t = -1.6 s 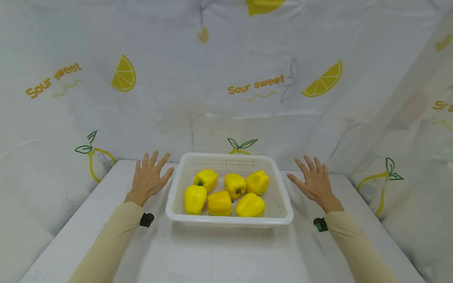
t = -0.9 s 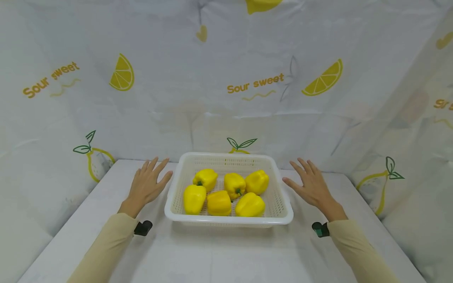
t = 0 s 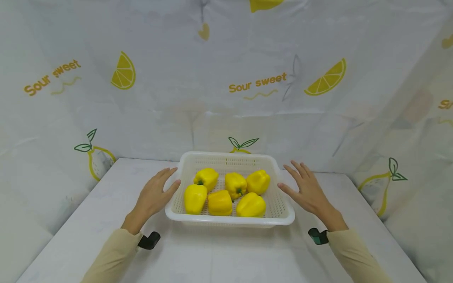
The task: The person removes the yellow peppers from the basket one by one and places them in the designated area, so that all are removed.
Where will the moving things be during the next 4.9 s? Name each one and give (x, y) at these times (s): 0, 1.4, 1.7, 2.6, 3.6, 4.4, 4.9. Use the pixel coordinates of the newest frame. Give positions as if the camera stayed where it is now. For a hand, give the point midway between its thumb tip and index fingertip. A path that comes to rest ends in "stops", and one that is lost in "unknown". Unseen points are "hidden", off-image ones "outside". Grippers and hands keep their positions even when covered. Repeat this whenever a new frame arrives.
right hand: (288, 176) (265, 190) (259, 196) (256, 203) (256, 207) (257, 203) (255, 203)

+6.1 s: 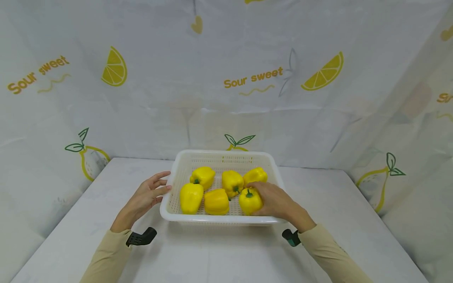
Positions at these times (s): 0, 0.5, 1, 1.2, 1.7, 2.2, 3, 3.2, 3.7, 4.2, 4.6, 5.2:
yellow bell pepper: (251, 201) (250, 195) (254, 186) (258, 183) (266, 178) (275, 172) (283, 168) (286, 168) (291, 168) (293, 170) (294, 172) (293, 174)
right hand: (253, 202) (254, 197) (259, 188) (261, 183) (270, 178) (280, 172) (290, 167) (293, 167) (299, 166) (300, 168) (302, 170) (301, 172)

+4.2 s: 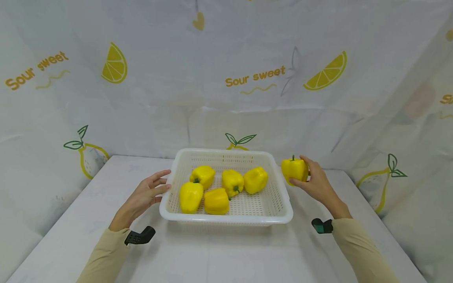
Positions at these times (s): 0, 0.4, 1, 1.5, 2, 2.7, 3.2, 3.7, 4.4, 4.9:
yellow bell pepper: (294, 171) (295, 172) (294, 175) (292, 178) stops
right hand: (301, 168) (303, 170) (302, 172) (301, 175) (299, 177) (298, 176) (297, 170) (288, 168) (268, 174) (259, 178)

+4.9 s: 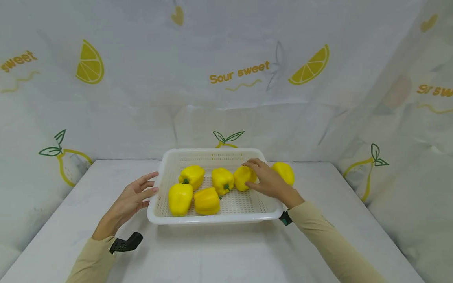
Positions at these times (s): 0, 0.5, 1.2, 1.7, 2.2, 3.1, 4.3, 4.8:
yellow bell pepper: (245, 178) (245, 178) (245, 180) (244, 183) (243, 190) (245, 191) (248, 180) (253, 174)
right hand: (249, 175) (248, 178) (249, 182) (248, 184) (246, 190) (244, 192) (250, 180) (256, 173)

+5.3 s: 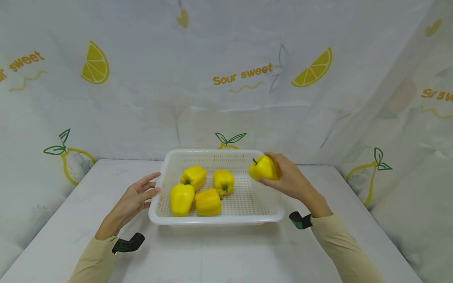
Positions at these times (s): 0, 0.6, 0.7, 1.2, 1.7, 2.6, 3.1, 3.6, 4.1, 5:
yellow bell pepper: (263, 170) (277, 167) (280, 167) (290, 168) (299, 169) (308, 171) (308, 175) stops
right hand: (268, 168) (282, 164) (284, 165) (295, 165) (306, 164) (316, 164) (315, 168) (314, 171) stops

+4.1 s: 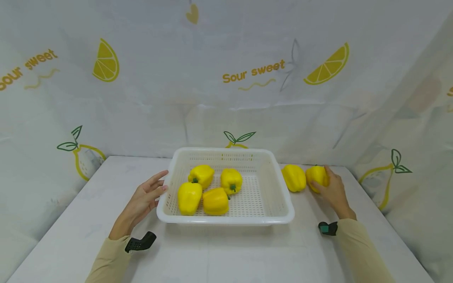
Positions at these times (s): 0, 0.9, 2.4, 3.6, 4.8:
right hand: (326, 174) (325, 173) (309, 166) (291, 173) (261, 185)

